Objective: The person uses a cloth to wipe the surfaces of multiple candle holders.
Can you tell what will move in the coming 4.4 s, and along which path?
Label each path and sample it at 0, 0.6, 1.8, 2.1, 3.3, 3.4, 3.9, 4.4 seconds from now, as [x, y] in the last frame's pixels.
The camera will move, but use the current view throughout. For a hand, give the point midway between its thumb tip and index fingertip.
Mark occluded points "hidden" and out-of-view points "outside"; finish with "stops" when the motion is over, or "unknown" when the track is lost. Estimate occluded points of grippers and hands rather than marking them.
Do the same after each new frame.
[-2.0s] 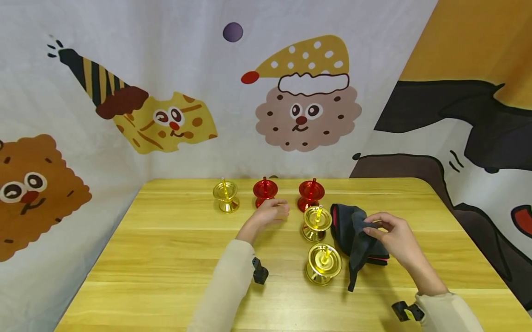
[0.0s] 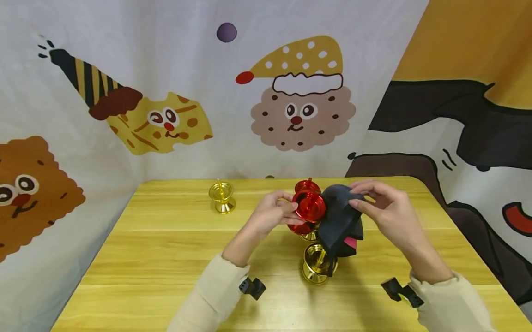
dark gray and pink cloth: [341, 223] [332, 231] [325, 236] [328, 238] [330, 240] [329, 240] [339, 234] [331, 235]
red candle holder: [307, 211] [304, 220] [304, 225] [304, 226] [306, 230] [306, 230] [309, 228] [305, 223]
left hand: [299, 205] [303, 215] [305, 222] [306, 219] [306, 219] [307, 220] [305, 222] [303, 214]
right hand: [354, 199] [327, 224] [317, 222] [320, 219] [319, 226] [319, 227] [339, 210] [326, 225]

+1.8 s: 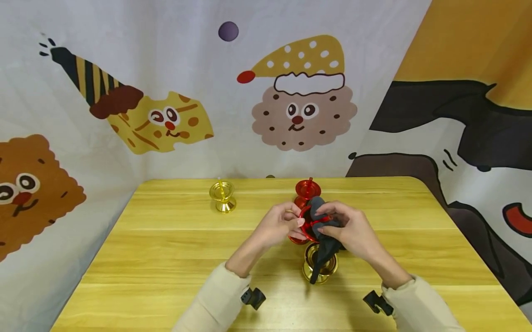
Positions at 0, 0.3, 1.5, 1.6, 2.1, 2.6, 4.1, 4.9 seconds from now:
dark gray and pink cloth: [326, 236] [329, 238] [331, 240] [330, 240] [340, 234] [332, 235] [332, 240] [331, 240]
right hand: [318, 222] [321, 218] [321, 226] [320, 227] [341, 210] [328, 224] [327, 216] [326, 215]

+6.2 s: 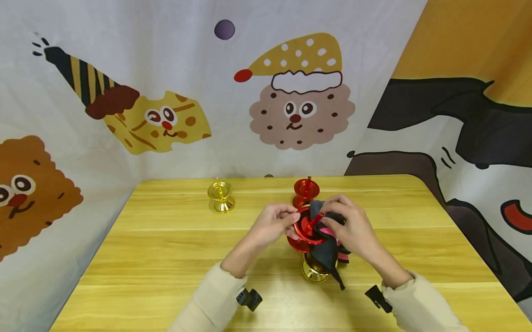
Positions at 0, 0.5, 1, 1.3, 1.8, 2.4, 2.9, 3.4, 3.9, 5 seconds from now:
dark gray and pink cloth: [330, 242] [324, 239] [324, 241] [326, 240] [329, 240] [325, 240] stops
red candle holder: [305, 229] [299, 208] [306, 210] [309, 214] [307, 214] [304, 215] [307, 215] [301, 217] [310, 210] [305, 215]
left hand: [302, 217] [290, 200] [295, 199] [309, 223] [304, 220] [308, 219] [305, 221] [311, 222] [306, 219] [309, 221]

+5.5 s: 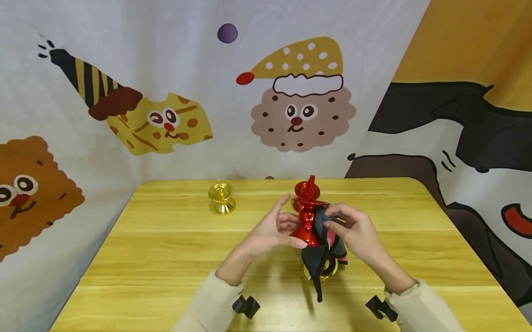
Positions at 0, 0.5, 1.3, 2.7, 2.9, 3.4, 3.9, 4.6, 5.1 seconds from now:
dark gray and pink cloth: [324, 245] [322, 243] [336, 229] [359, 232] [360, 233] [362, 235] stops
red candle holder: [308, 219] [304, 222] [278, 200] [263, 196] stops
gold candle holder: [221, 197] [221, 197] [221, 197] [221, 197] [221, 197] [221, 197] [221, 197] [222, 201] [235, 206]
left hand: [302, 218] [296, 203] [265, 191] [254, 196] [253, 194] [243, 197] [215, 198] [213, 201] [225, 202]
right hand: [325, 221] [323, 226] [356, 201] [380, 210] stops

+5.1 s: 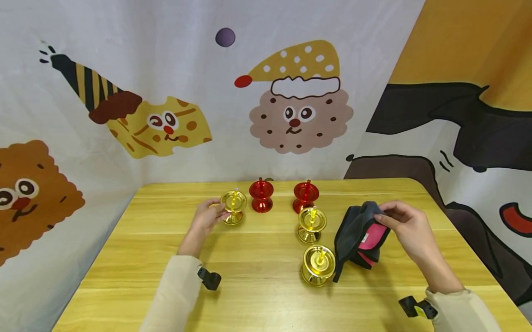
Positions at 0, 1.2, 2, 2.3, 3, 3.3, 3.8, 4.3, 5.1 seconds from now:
dark gray and pink cloth: [360, 237] [321, 240] [316, 248] [317, 249] [323, 244] [320, 245] [313, 249] [315, 247] [318, 244]
gold candle holder: [234, 207] [292, 224] [294, 231] [294, 232] [299, 232] [298, 230] [294, 231] [297, 230] [296, 224]
left hand: [225, 204] [285, 215] [293, 224] [296, 225] [294, 226] [293, 221] [292, 219] [299, 225] [292, 221]
right hand: [378, 214] [314, 208] [303, 226] [307, 227] [316, 219] [315, 219] [305, 229] [305, 229] [318, 222]

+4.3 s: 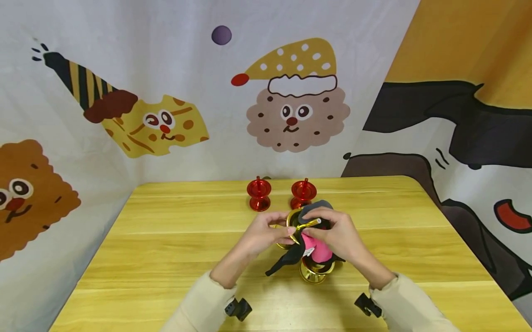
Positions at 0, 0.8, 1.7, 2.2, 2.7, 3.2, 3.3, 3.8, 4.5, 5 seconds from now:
left hand: [297, 223] [290, 219] [293, 220] [296, 220] [292, 218] [289, 219] [291, 219] [288, 221] [294, 222] [284, 216]
right hand: [303, 227] [316, 220] [312, 226] [313, 223] [312, 225] [310, 228] [312, 227] [310, 228] [312, 223] [316, 227]

